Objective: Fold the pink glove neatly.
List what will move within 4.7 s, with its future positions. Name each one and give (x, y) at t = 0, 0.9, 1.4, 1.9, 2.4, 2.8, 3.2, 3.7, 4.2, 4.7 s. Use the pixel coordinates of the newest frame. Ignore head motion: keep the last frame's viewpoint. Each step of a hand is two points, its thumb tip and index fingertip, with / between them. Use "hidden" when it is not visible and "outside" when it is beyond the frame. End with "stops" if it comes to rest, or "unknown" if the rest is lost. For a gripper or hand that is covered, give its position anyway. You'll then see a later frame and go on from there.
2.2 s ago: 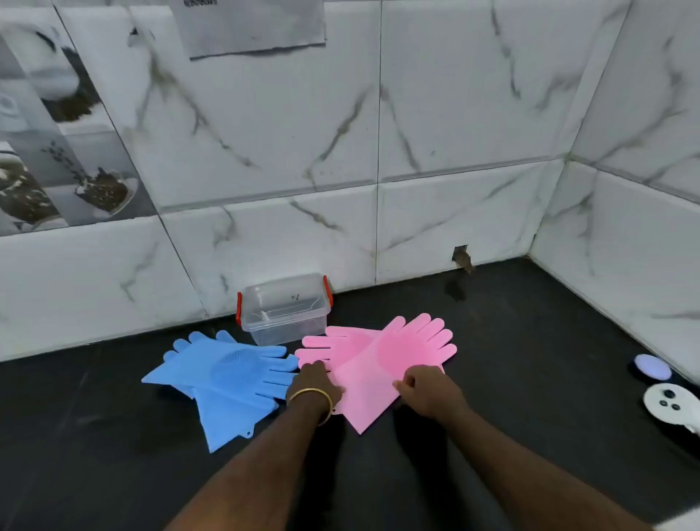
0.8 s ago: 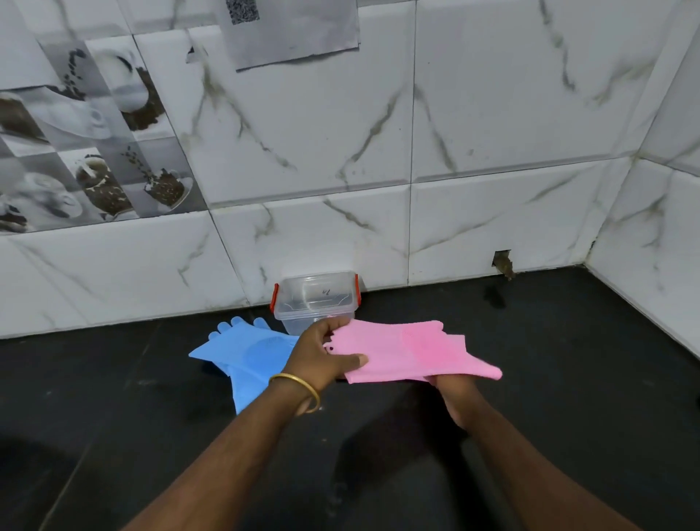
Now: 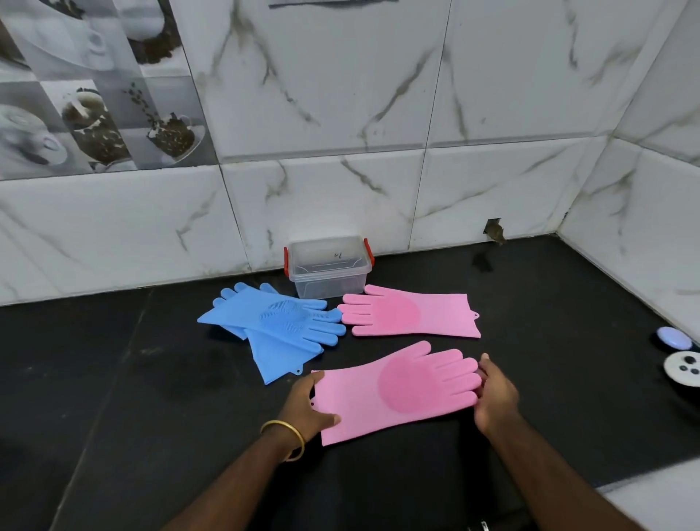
pink silicone glove: (409, 313) (380, 318) (378, 303) (382, 255) (401, 260) (420, 312) (418, 326) (406, 358) (402, 381) (400, 384)
left hand: (341, 422)/(323, 374) (406, 363)/(384, 340) (464, 190)/(457, 223) (439, 199)/(433, 199) (372, 243)/(365, 217) (344, 326)/(340, 294) (339, 358)/(329, 315) (335, 408)/(322, 358) (337, 440)/(320, 388) (330, 436)/(316, 387)
right hand: (479, 356)/(469, 365) (452, 287)/(464, 273) (440, 229)/(449, 226) (387, 255)/(395, 232) (378, 252)/(375, 240) (439, 309)/(431, 303) (537, 310)/(468, 303) (472, 340)/(463, 327) (465, 354)/(449, 343) (461, 358)/(446, 348)

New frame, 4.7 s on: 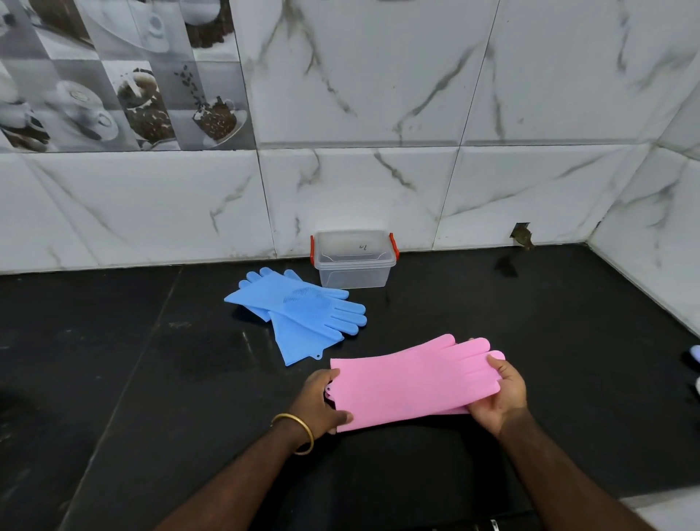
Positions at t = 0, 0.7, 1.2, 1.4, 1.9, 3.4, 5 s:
pink silicone glove: (446, 413) (446, 413) (446, 413) (446, 413) (429, 365) (467, 375) (510, 326)
pink silicone glove: (413, 382) (416, 384) (431, 363) (430, 364) (432, 357) (470, 367) (524, 323)
left hand: (348, 419)/(337, 371) (348, 375)/(326, 363) (353, 352)/(344, 347) (352, 352)/(342, 352) (354, 352)/(343, 353) (468, 352)/(450, 318) (522, 321)/(500, 338)
right hand: (485, 356)/(469, 345) (469, 365)/(480, 373) (476, 352)/(489, 348) (465, 325)/(466, 319) (448, 323)/(450, 324) (475, 303)/(446, 311) (470, 314)/(462, 310)

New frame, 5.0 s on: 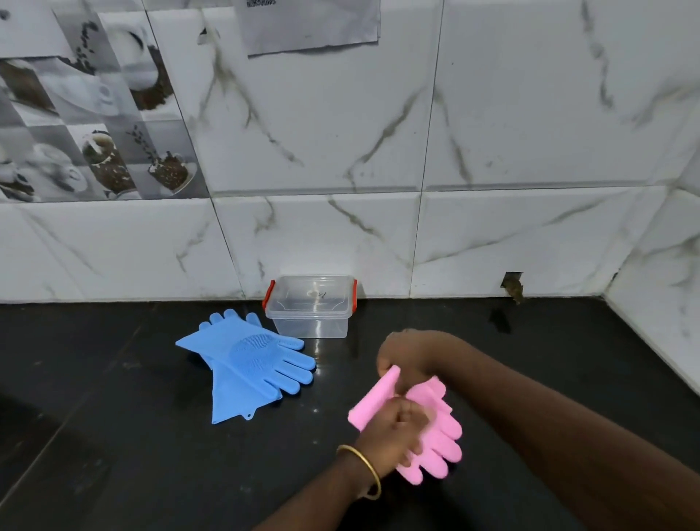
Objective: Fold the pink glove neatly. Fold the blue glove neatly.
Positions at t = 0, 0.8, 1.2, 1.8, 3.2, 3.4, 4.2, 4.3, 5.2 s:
pink silicone glove: (410, 422) (409, 417) (410, 358) (405, 404) (393, 401) stops
pink silicone glove: (421, 422) (412, 415) (410, 358) (402, 406) (393, 403) stops
blue silicone glove: (247, 353) (247, 353) (247, 353) (247, 353) (237, 348) (220, 347) (242, 336) (244, 351) (235, 457)
left hand: (440, 412)/(429, 425) (399, 425)/(395, 404) (379, 384)/(386, 355) (385, 431)/(373, 409) (207, 317)/(212, 303) (218, 301)/(221, 292) (209, 327)/(210, 292) (206, 349)/(210, 315) (205, 474)/(214, 427)
right hand: (398, 390)/(394, 383) (444, 398)/(413, 449) (434, 367)/(442, 343) (435, 410)/(439, 396) (209, 419)/(220, 404) (164, 420)/(187, 386) (284, 365)/(282, 360) (306, 365)/(304, 352) (341, 432)/(348, 419)

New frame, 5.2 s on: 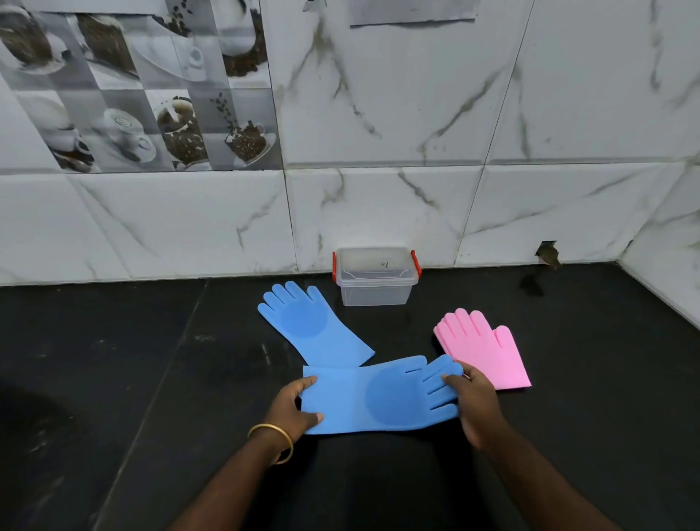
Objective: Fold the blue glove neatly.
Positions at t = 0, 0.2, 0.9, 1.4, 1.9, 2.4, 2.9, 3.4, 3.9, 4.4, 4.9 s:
blue silicone glove: (315, 328) (315, 328) (319, 320) (310, 314) (324, 268) (339, 255) (386, 247) (401, 278) (395, 322) (389, 377) (386, 392)
left hand: (323, 423)/(316, 385) (327, 394)/(313, 382) (327, 323)/(321, 327) (330, 339)/(323, 323) (323, 276)/(319, 266) (341, 200)/(342, 194) (365, 207)/(348, 187) (340, 265)/(327, 243) (326, 327)/(325, 297) (317, 407)/(319, 364) (314, 421)/(313, 375)
right hand: (445, 378)/(444, 367) (455, 370)/(467, 352) (413, 375)/(419, 358) (348, 318)/(341, 333) (325, 262)/(318, 265) (266, 291)/(267, 275) (353, 254)/(374, 251) (443, 277)/(437, 266) (479, 293)/(449, 293) (462, 362)/(441, 348) (456, 377)/(437, 365)

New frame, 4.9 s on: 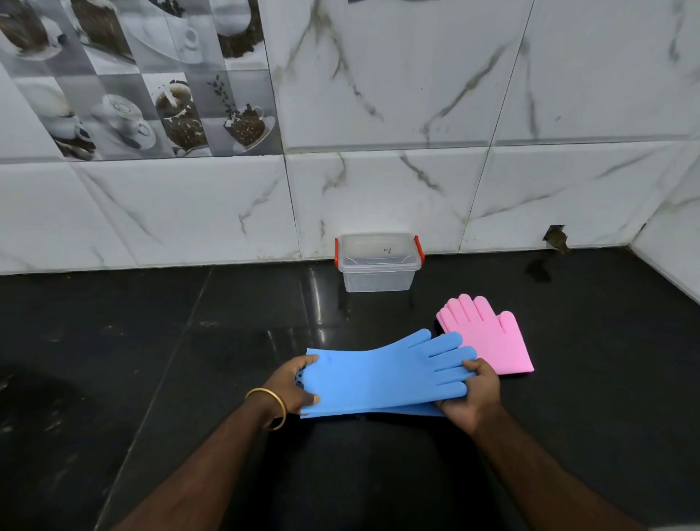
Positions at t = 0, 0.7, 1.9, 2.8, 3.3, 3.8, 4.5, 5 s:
blue silicone glove: (407, 411) (407, 411) (380, 365) (427, 371) (414, 383) (434, 338) (355, 306) (295, 309)
blue silicone glove: (387, 377) (386, 381) (397, 378) (401, 381) (396, 390) (423, 346) (359, 310) (299, 313)
left hand: (316, 404)/(315, 360) (319, 381)/(304, 358) (330, 368)/(337, 349) (462, 382)/(437, 345) (469, 387)/(448, 363) (411, 311)/(448, 347) (342, 316)/(345, 299) (273, 334)/(276, 310)
right hand: (457, 362)/(438, 350) (459, 375)/(474, 356) (355, 346)/(371, 331) (433, 333)/(432, 320) (401, 374)/(376, 369) (408, 330)/(394, 321) (391, 292)/(362, 339) (318, 323)/(321, 298)

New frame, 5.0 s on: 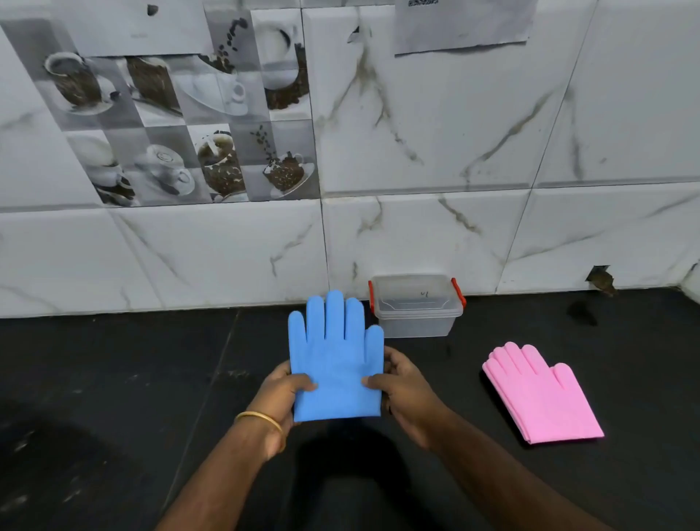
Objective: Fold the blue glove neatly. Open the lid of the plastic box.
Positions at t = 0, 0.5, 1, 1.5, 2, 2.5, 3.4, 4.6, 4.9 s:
blue silicone glove: (336, 365) (320, 414) (314, 401) stops
blue silicone glove: (336, 365) (320, 414) (314, 401) stops
clear plastic box with red latches: (416, 304) (416, 304) (416, 304) (414, 304) (415, 319) (428, 358) (434, 394) stops
left hand: (315, 395)/(316, 366) (302, 430)/(293, 418) (392, 343)/(348, 319) (407, 289)/(372, 270) (414, 303)/(376, 286) (426, 352)/(382, 326) (393, 368)/(377, 377) (374, 361)/(367, 369) (442, 418)/(427, 336)
right hand: (366, 384)/(367, 355) (348, 423)/(354, 405) (435, 340)/(451, 316) (428, 284)/(448, 267) (429, 300)/(443, 282) (443, 346)/(456, 323) (415, 372)/(419, 336) (405, 384)/(413, 345) (420, 370)/(425, 337)

